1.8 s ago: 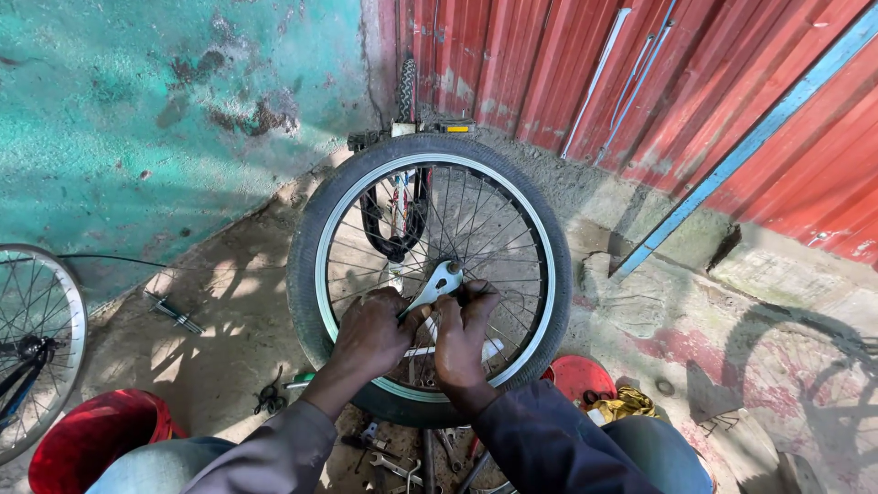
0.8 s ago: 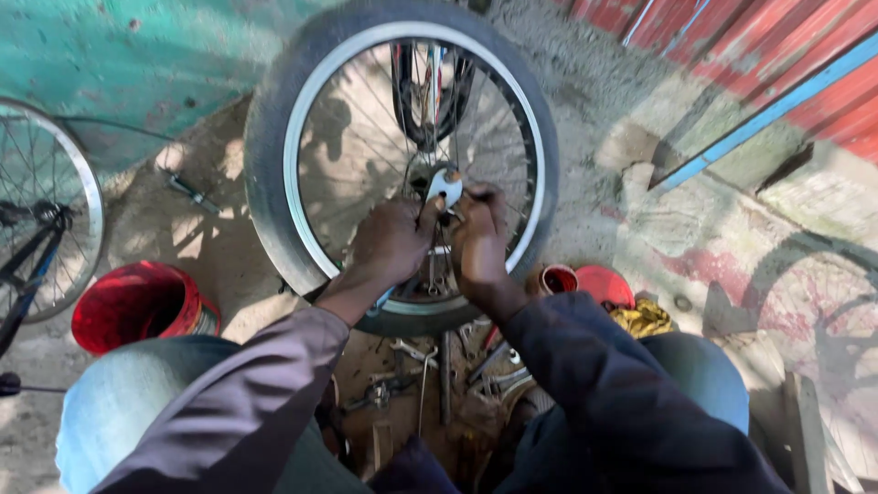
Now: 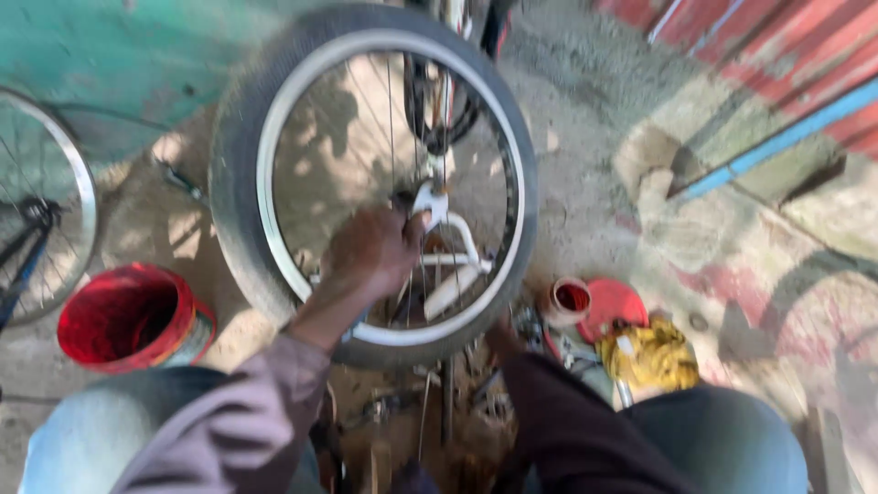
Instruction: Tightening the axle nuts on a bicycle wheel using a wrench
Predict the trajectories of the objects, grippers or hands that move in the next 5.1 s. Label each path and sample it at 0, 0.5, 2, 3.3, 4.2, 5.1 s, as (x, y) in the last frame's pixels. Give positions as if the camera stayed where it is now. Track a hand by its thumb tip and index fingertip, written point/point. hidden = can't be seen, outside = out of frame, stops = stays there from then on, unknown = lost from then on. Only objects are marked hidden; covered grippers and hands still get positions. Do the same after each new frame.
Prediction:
bicycle wheel with black tire: (377, 185) (391, 195) (385, 202) (394, 198) stops
long offset ring spanner: hidden hidden (439, 281) (461, 281) stops
right hand: (528, 264)/(519, 268) (546, 290)/(535, 290) (440, 219)/(427, 221) (447, 235)/(442, 254) (442, 219)/(438, 244) (452, 227)/(440, 247)

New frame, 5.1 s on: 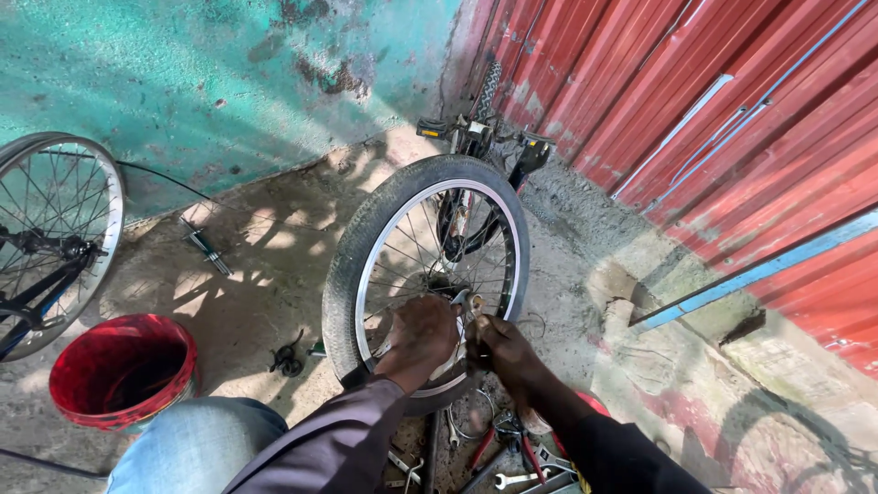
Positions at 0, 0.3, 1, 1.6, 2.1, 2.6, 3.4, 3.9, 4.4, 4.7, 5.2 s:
bicycle wheel with black tire: (428, 284) (423, 282) (421, 278) (424, 281) (437, 282) (455, 297) (441, 289) (446, 291) (453, 301) (458, 307) (460, 308)
flat silver cone wrench: (457, 302) (452, 301) (440, 305) (448, 305) (445, 310) (460, 321) (463, 320) (469, 323) (470, 325) (479, 324) (478, 323)
long offset ring spanner: (479, 364) (457, 364) (512, 276) (520, 291) (532, 292) (540, 284) (533, 355) (507, 359) (521, 353) (532, 352) (555, 357)
left hand: (455, 311)/(437, 327) (445, 316)/(429, 334) (435, 309)/(421, 326) (451, 323)/(428, 320) (439, 325)/(430, 324) (455, 332)/(434, 357) (458, 340)/(449, 349) (461, 341)/(447, 352) (466, 346)/(449, 361) (476, 346)/(463, 368) (476, 345)/(465, 371)
right hand: (479, 320)/(465, 335) (465, 310)/(453, 322) (472, 297)/(467, 296) (472, 322)/(474, 285) (467, 304)/(469, 292) (471, 311)/(478, 285) (511, 313)/(504, 326) (496, 305)/(493, 328) (508, 302)/(507, 323) (510, 298)/(506, 321) (520, 322)/(525, 322)

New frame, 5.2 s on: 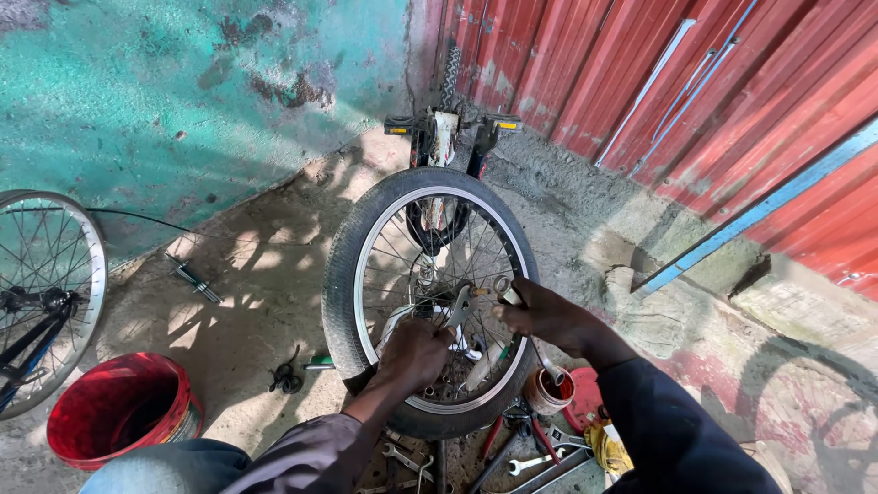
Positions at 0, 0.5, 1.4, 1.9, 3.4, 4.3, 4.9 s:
bicycle wheel with black tire: (434, 302) (435, 302) (433, 299) (484, 299) (421, 176) (477, 186) (486, 184)
flat silver cone wrench: (454, 314) (457, 312) (452, 310) (486, 319) (433, 160) (491, 169) (492, 175)
long offset ring spanner: (532, 338) (503, 366) (501, 291) hidden (484, 167) (523, 243) (555, 307)
left hand: (453, 337)/(448, 364) (458, 339)/(449, 365) (447, 328)/(432, 344) (478, 342)/(456, 351) (437, 189)/(425, 214) (491, 192)/(473, 216) (492, 195)/(468, 221)
right hand: (492, 308)/(500, 306) (485, 299)/(473, 319) (483, 299)/(491, 304) (513, 294)/(525, 302) (590, 196)/(573, 198) (632, 184)/(588, 188) (621, 204)/(586, 210)

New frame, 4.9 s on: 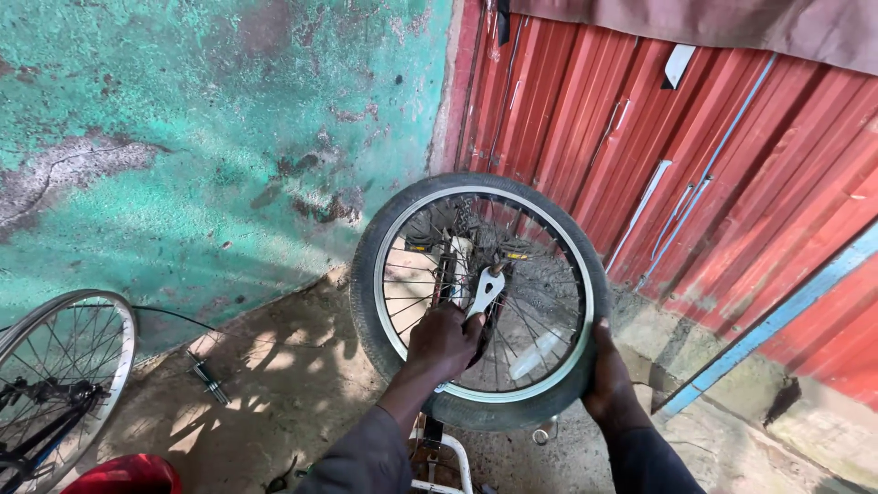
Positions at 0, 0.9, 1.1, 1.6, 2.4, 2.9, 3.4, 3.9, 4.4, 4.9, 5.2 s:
bicycle wheel with black tire: (480, 301) (475, 286) (476, 286) (470, 282) (468, 283) (468, 279) (474, 284) (468, 273) (453, 305) stops
flat silver cone wrench: (483, 294) (464, 333) (460, 334) (458, 326) (453, 327) (453, 325) (454, 330) (456, 331) (453, 330) (446, 331) (445, 330)
long offset ring spanner: (551, 425) (575, 408) (558, 389) (484, 393) (467, 371) (487, 365) (545, 284) (473, 370) (476, 359) (465, 373) (465, 371)
left hand: (482, 312)/(462, 334) (466, 350)/(447, 366) (455, 348)/(438, 361) (446, 340)/(426, 347) (447, 338)/(437, 370) (439, 335)/(414, 353) (433, 335)/(413, 343) (437, 351)/(428, 370) (439, 345)/(418, 376) (435, 339)/(403, 381) (435, 341)/(405, 379)
right hand: (606, 322)/(576, 327) (588, 355)/(576, 365) (571, 344)/(553, 355) (484, 357)/(473, 369) (472, 336)/(450, 344) (475, 334)/(469, 353) (490, 320)/(506, 320) (503, 352)/(492, 356) (565, 450)/(570, 455) outside outside

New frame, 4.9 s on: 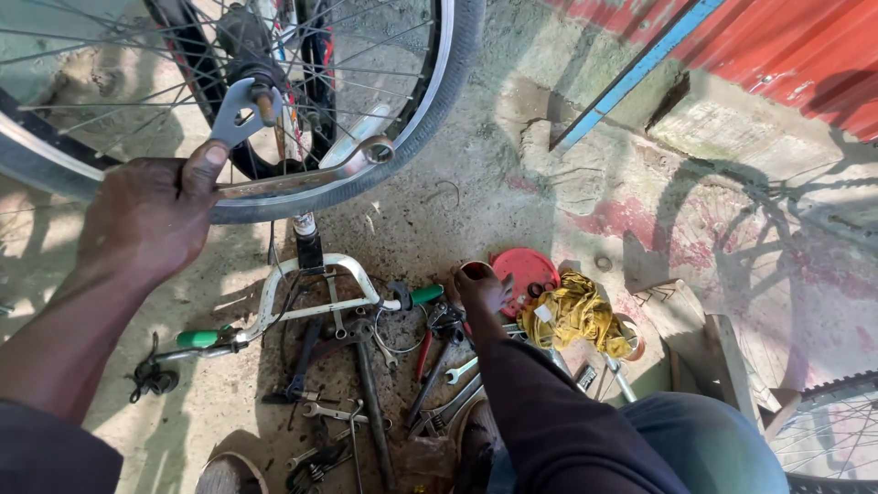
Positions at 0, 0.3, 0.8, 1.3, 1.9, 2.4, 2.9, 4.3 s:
bicycle wheel with black tire: (233, 62) (236, 55) (197, 19) outside (207, 9) (208, 1) (221, 9) (221, 11)
flat silver cone wrench: (236, 118) (236, 115) (240, 106) (208, 109) (231, 112) (234, 110) (245, 112) (244, 110)
long offset ring spanner: (302, 180) (302, 176) (303, 172) (280, 172) (280, 181) (277, 180) (288, 182) (291, 184)
left hand: (217, 139)/(197, 226) (222, 142)/(204, 219) (215, 130)/(199, 209) (169, 144)/(194, 204) (196, 138)/(195, 181) (199, 140)/(199, 184) stops
right hand: (453, 269)/(483, 273) (456, 269)/(484, 273) (452, 259)/(488, 260) (448, 169)/(454, 152) (316, 115)/(246, 88) (318, 133)/(246, 107) (325, 127)/(270, 103) (338, 118)/(261, 81)

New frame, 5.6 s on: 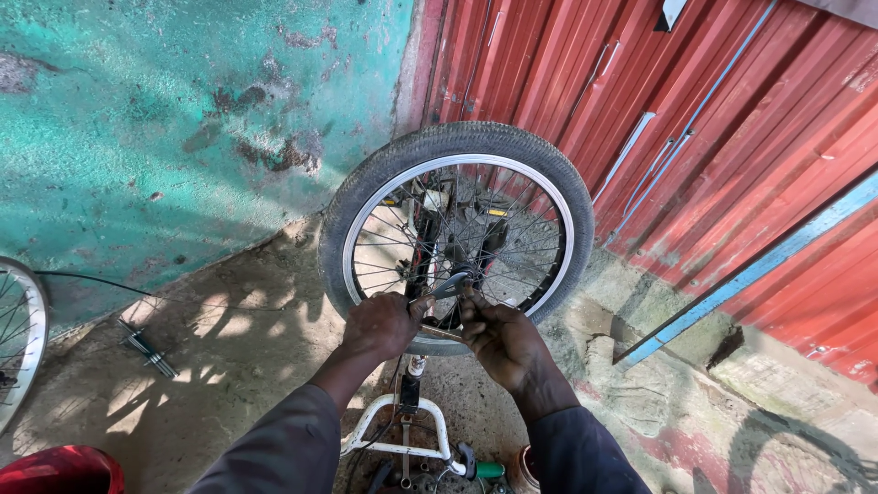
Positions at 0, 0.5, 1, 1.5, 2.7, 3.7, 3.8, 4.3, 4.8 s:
right hand: (479, 311)/(468, 294) (477, 305)/(462, 293) (496, 304)/(480, 285) (504, 307)/(472, 282) (495, 310)/(470, 287) (496, 313)/(471, 307) (505, 310)/(484, 307) (490, 314)/(471, 299) (496, 301)/(461, 281)

